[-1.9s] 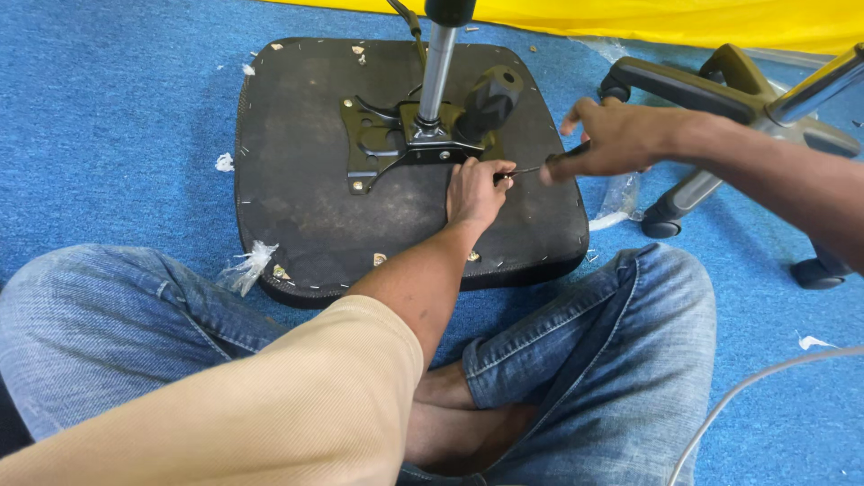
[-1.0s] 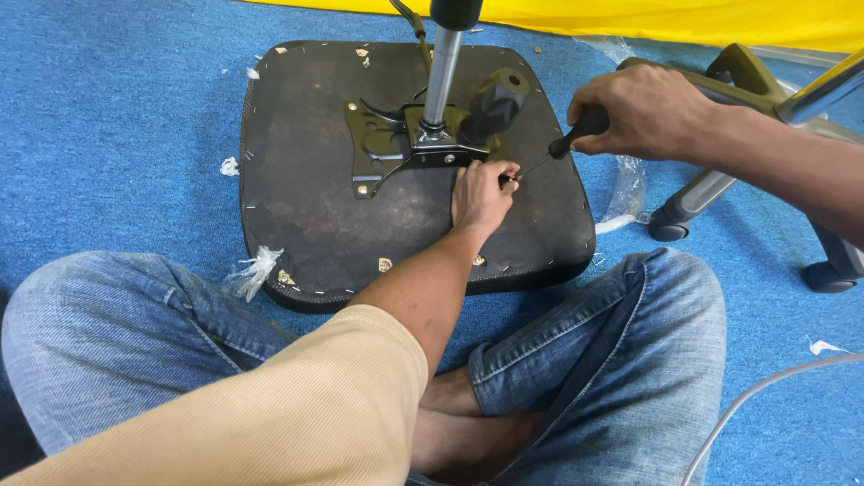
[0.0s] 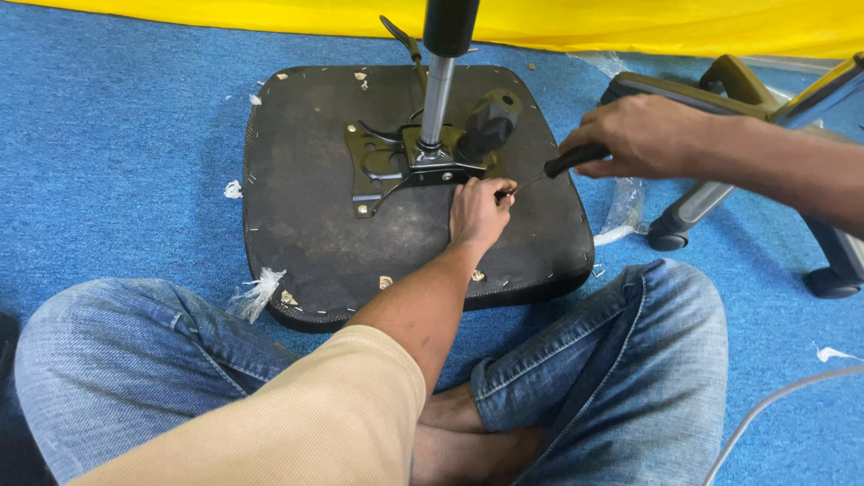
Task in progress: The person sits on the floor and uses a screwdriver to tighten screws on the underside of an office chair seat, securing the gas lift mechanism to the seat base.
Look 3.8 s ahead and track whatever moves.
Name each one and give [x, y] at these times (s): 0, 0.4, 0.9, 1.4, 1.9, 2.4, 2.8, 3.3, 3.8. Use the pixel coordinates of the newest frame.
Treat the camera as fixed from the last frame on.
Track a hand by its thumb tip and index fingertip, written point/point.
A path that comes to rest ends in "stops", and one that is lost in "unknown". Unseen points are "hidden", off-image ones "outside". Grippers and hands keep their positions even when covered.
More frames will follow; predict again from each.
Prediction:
black-handled screwdriver: [556, 166] [565, 164] [560, 170] [556, 167] [542, 159] [546, 154] [547, 156] [539, 161] [549, 153]
right hand: [574, 176]/[555, 154] [579, 187]/[558, 131] [568, 174]/[580, 125] [567, 145]/[598, 154] [549, 157]/[564, 142] [572, 161]/[553, 132] [545, 149]/[582, 153] [545, 160]/[562, 146] [575, 157]/[563, 131]

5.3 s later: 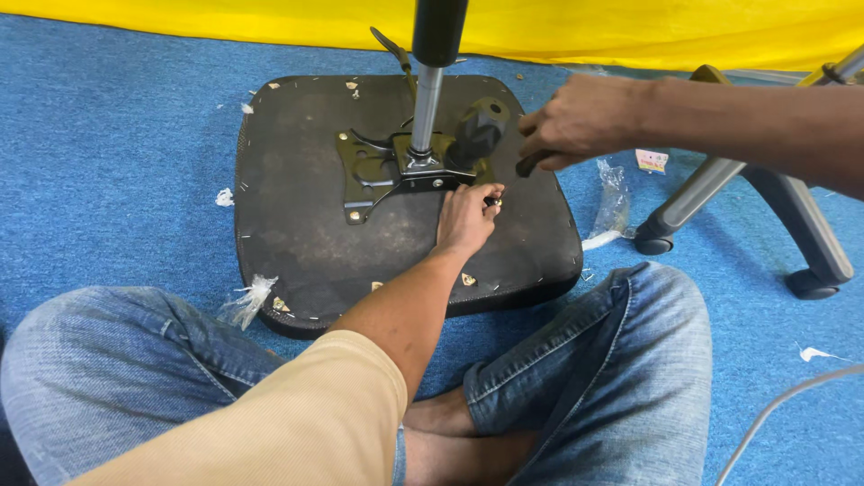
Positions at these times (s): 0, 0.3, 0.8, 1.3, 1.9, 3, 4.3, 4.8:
black-handled screwdriver: [527, 166] [524, 158] [521, 163] [540, 170] [539, 168] [536, 165] [497, 203] [495, 223]
left hand: [498, 208]/[503, 189] [493, 216]/[499, 191] [487, 224]/[496, 185] [493, 226]/[502, 188] [500, 228]/[510, 188] [498, 229]/[507, 186] [369, 129]/[377, 130] [366, 120]/[367, 120]
right hand: [548, 170]/[533, 155] [525, 152]/[534, 141] [540, 160]/[532, 147] [544, 181]/[556, 162] [541, 168]/[556, 163] [553, 168]/[549, 154] [503, 206]/[513, 193] [507, 216]/[509, 209]

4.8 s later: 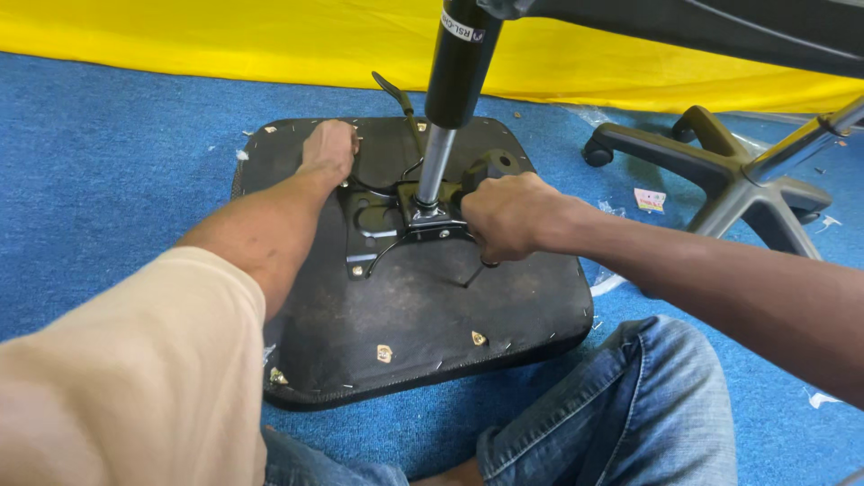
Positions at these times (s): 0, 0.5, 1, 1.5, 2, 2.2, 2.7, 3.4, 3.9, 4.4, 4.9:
black-handled screwdriver: [489, 259] [501, 251] [487, 197] [481, 201] [409, 172] [407, 166] [395, 153] [397, 132] [406, 127] [399, 124] [391, 118]
left hand: [357, 147]/[359, 147] [354, 160]/[362, 158] [339, 168]/[342, 167] [324, 176]/[319, 170] [342, 167]/[345, 160] [340, 157]/[343, 153] [348, 160]/[349, 149] [375, 179]/[376, 168] stops
right hand: [500, 253]/[502, 246] [510, 249]/[524, 247] [484, 196]/[490, 185] [481, 200]/[491, 195] [416, 175]/[419, 154] [410, 162]/[416, 136] [391, 147]/[402, 109] [395, 119]/[410, 82] [406, 116]/[415, 81] [401, 111]/[409, 77] [389, 108]/[396, 72]

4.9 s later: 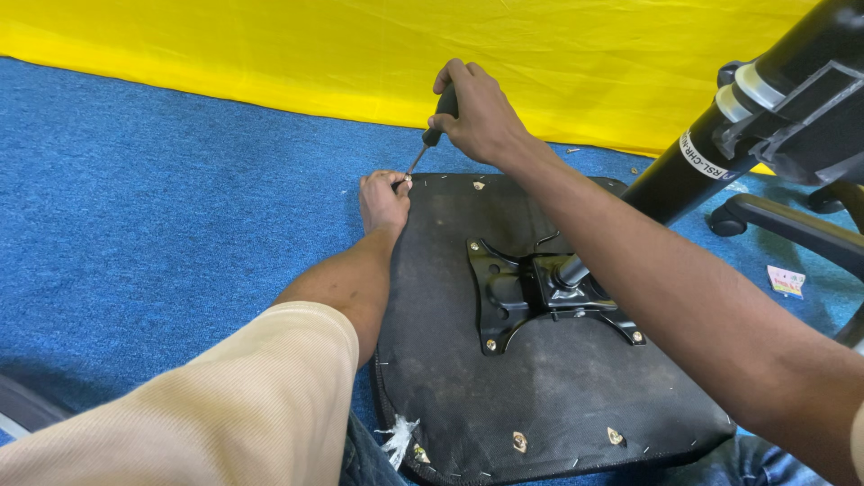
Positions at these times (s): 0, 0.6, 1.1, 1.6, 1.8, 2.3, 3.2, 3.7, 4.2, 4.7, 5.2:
black-handled screwdriver: [433, 134] [430, 130] [427, 130] [419, 126] [426, 130] [421, 129] [421, 128] [417, 124] [422, 128] [419, 128] [411, 129]
right hand: [433, 124]/[444, 88] [427, 119]/[440, 83] [423, 118]/[438, 82] [402, 103]/[433, 86] [413, 105]/[448, 98] [408, 107]/[434, 96] [407, 102]/[433, 96] [427, 119]/[439, 89] [399, 86]/[450, 93] [414, 104]/[437, 98] [421, 121]/[407, 90]

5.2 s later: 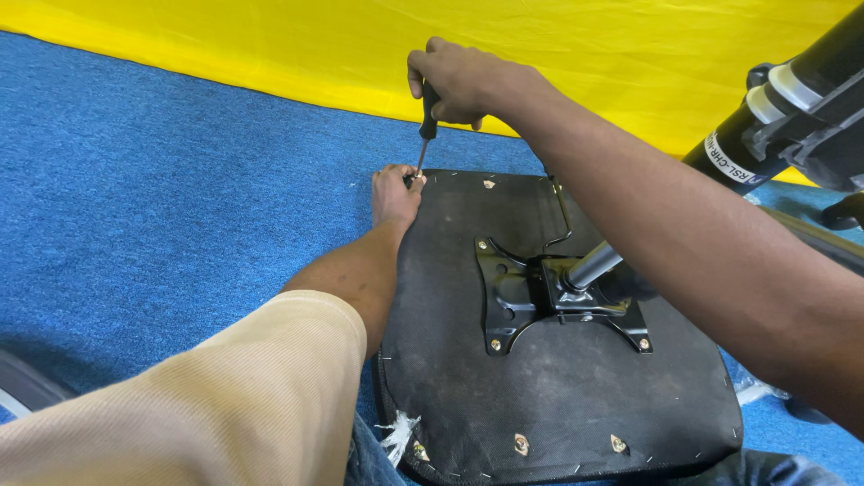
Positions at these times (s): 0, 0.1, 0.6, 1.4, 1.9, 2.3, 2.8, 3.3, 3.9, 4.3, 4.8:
right hand: [440, 117]/[427, 85] [427, 116]/[426, 83] [430, 118]/[428, 69] [433, 109]/[446, 70] [440, 101]/[443, 64] [435, 113]/[440, 68] [426, 108]/[432, 62] [431, 105]/[435, 63] [414, 107]/[428, 74] [425, 117]/[434, 68] [430, 89]/[450, 71]

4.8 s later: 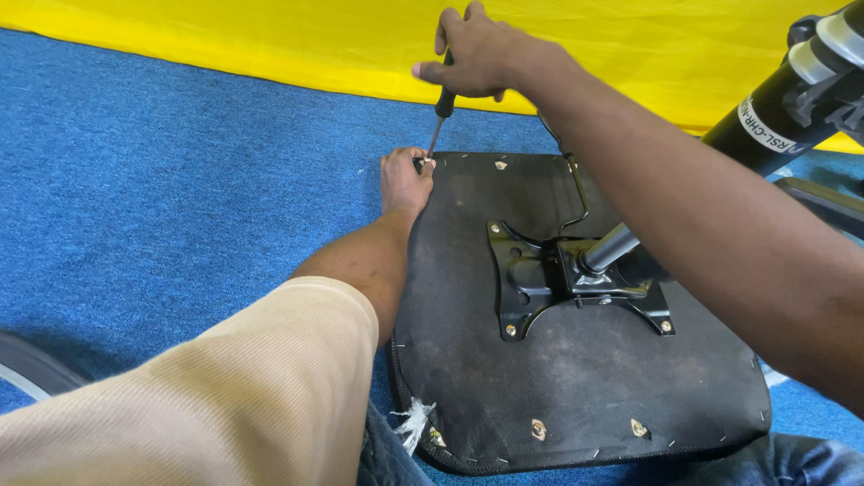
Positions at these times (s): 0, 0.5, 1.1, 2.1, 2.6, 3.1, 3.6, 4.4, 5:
left hand: [431, 164]/[425, 157] [445, 171]/[423, 159] [442, 170]/[420, 157] [445, 168]/[421, 157] [446, 167]/[420, 155] [442, 169]/[418, 157] [449, 175]/[417, 155] stops
right hand: [431, 70]/[451, 50] [425, 67]/[465, 56] [426, 74]/[463, 44] [431, 64]/[463, 36] [423, 79]/[457, 51] [426, 70]/[464, 51] [429, 75]/[473, 44] [431, 106]/[443, 52] [433, 89]/[449, 50]

